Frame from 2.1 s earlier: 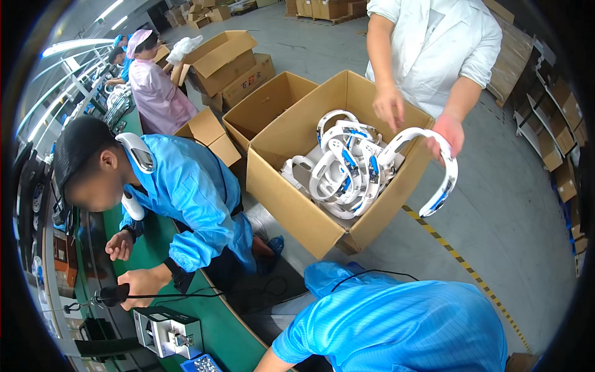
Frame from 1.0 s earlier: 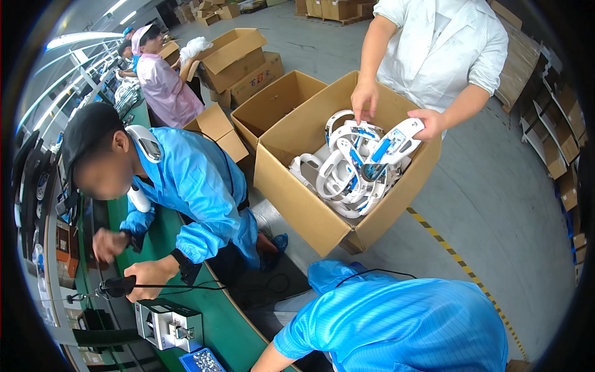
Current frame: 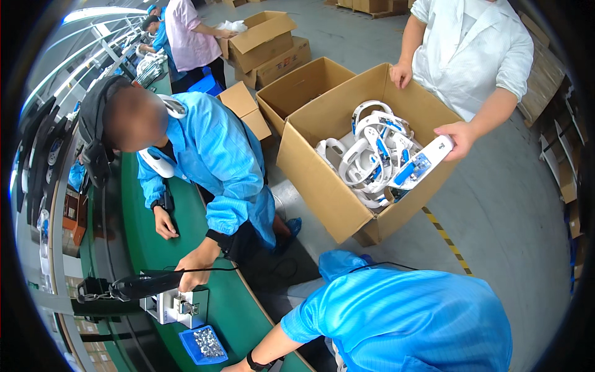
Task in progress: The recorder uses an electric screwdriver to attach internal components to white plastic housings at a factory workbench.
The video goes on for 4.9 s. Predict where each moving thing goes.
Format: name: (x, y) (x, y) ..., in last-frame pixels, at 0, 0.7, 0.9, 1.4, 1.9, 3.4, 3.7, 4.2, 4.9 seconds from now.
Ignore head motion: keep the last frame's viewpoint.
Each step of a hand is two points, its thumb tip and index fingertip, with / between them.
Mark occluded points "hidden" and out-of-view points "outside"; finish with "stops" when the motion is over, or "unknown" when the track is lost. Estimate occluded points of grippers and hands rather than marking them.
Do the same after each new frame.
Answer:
right hand: outside outside outside outside outside (216, 335)/(213, 333) (217, 342)/(215, 341) (208, 342)/(206, 342) (203, 351)/(207, 347)

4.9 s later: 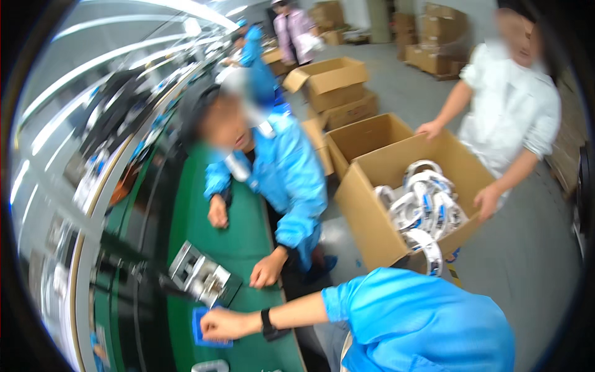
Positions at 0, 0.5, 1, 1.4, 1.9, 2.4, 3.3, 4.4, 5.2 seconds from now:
white curved plastic housing: (212, 366) (198, 367) outside outside outside outside outside outside outside
black electric screwdriver: (153, 274) (153, 274) (153, 274) (153, 274) (153, 274) (153, 288) (175, 280) outside outside
small metal component: hidden hidden (211, 364) outside outside hidden hidden hidden hidden
left hand: outside outside/(202, 369) outside outside outside outside outside outside outside
right hand: (206, 336)/(211, 335) (207, 362)/(211, 364) (219, 361)/(213, 361) outside outside (160, 301)/(149, 264) (170, 259)/(171, 280) (147, 326)/outside (153, 363)/outside

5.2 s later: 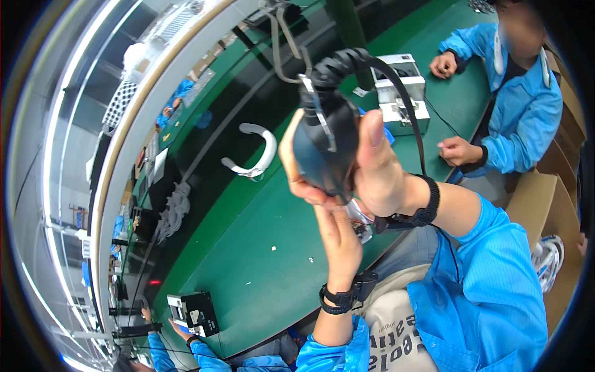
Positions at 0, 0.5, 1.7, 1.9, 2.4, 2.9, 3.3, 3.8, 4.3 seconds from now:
white curved plastic housing: (358, 221) (325, 194) (338, 181) (335, 181) (324, 174) (335, 187) (331, 185) (328, 188) (325, 190)
black electric screwdriver: (327, 144) (415, 65) (425, 124) (414, 127) (376, 141) (413, 133) (382, 152) (353, 163) (353, 167)
left hand: (335, 205)/(319, 184) (329, 206)/(316, 181) (356, 200)/(339, 172) (356, 198)/(339, 173) (355, 203)/(333, 177) (344, 212)/(328, 175) (338, 211)/(319, 178) (334, 213)/(314, 182) (333, 215)/(312, 183)
right hand: (401, 104)/(291, 174) (444, 41)/(400, 52) (512, 101)/(394, 117) (502, 106)/(375, 127) (454, 120)/(324, 163) (514, 106)/(394, 114) (474, 131)/(348, 145) (420, 125)/(313, 150) (421, 142)/(316, 155)

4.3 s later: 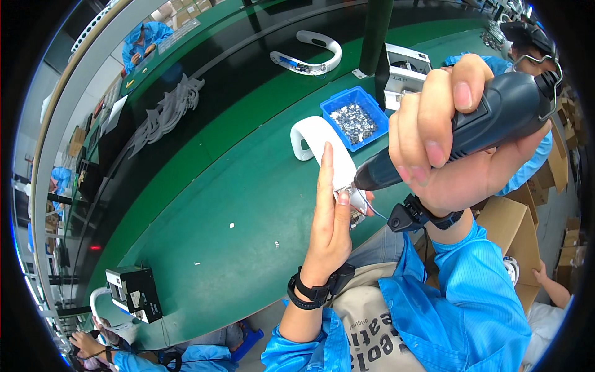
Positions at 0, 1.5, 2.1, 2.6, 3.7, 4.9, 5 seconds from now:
white curved plastic housing: (337, 158) (336, 147) (339, 146) (344, 144) (350, 141) (254, 97) (256, 99)
black electric screwdriver: (470, 123) (431, 121) (426, 119) (449, 129) (478, 118) (449, 101) (450, 99)
small metal component: (346, 191) (338, 190) (342, 190) (349, 187) (363, 185) hidden hidden
left hand: (343, 191)/(321, 147) (338, 192)/(319, 148) (342, 194)/(322, 147) (348, 189)/(329, 145) (368, 198)/(344, 141) (252, 125)/(247, 123) (250, 125)/(244, 117)
right hand: (557, 123)/(459, 89) (518, 98)/(449, 79) (499, 81)/(445, 70) (536, 110)/(471, 83) (577, 154)/(443, 84) (439, 129)/(438, 102) (438, 130)/(438, 101)

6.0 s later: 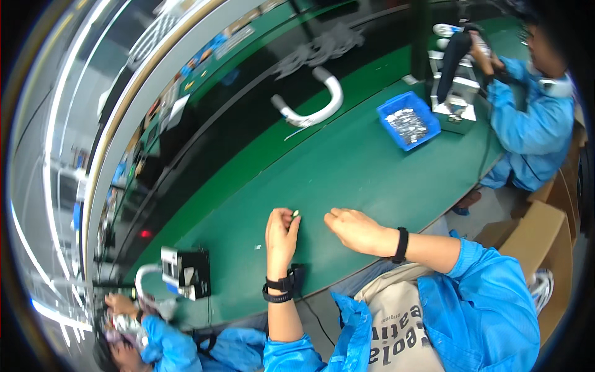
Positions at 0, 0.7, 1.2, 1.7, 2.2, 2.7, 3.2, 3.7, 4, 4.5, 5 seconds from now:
white curved plastic housing: hidden (534, 313) (509, 308) (552, 303) (535, 259) (514, 236) (511, 234) (506, 230) (511, 231) (511, 234) (508, 235)
white curved plastic housing: hidden (534, 314) (534, 314) (534, 314) (534, 314) (527, 310) (526, 308) (525, 290) (539, 281) (544, 283) (560, 285)
left hand: (293, 218)/(288, 216) (286, 149)/(283, 142) (324, 160)/(317, 141) (494, 256)/(499, 254) (529, 265)/(525, 248) (514, 241)/(511, 236) (512, 246)/(506, 231) (507, 239)/(503, 228) stops
right hand: (341, 230)/(337, 222) (529, 270)/(530, 263) (518, 290)/(516, 287) (548, 313)/(549, 298) (529, 281)/(535, 259) (503, 310)/(505, 304) (499, 314)/(504, 298) (525, 297)/(522, 298) (543, 289)/(538, 293) (550, 293)/(544, 290) unknown

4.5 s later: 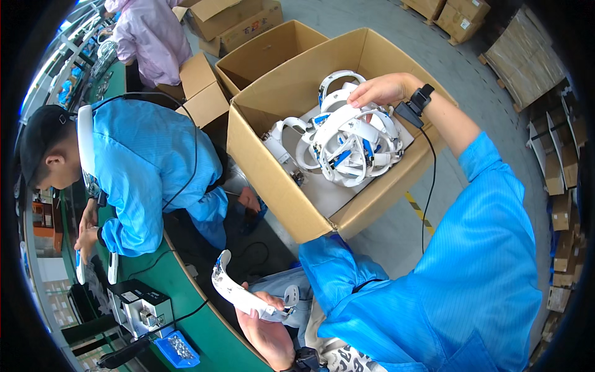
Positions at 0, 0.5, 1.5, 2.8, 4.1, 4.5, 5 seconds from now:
white curved plastic housing: (243, 299) (245, 301) (255, 308) (262, 313) (259, 306) stops
white curved plastic housing: (337, 121) (343, 89) (325, 127) (260, 301) (256, 296) (259, 296) (260, 300)
white curved plastic housing: (383, 126) (383, 126) hidden (365, 80) (365, 104) (346, 150) (346, 150)
white curved plastic housing: (337, 97) (337, 97) (337, 97) (337, 97) (337, 97) (338, 95) (340, 45)
left hand: (251, 311)/(245, 284) (253, 311)/(245, 287) (253, 310)/(242, 282) (244, 326)/(232, 282) (256, 314)/(241, 280) (257, 312)/(242, 279) (259, 313)/(247, 282)
right hand: (352, 106)/(348, 114) (342, 71)/(333, 80) (365, 151)/(347, 147) (339, 65)/(346, 79) (357, 92)/(355, 97) (361, 108)/(354, 90) (380, 81)/(372, 67)

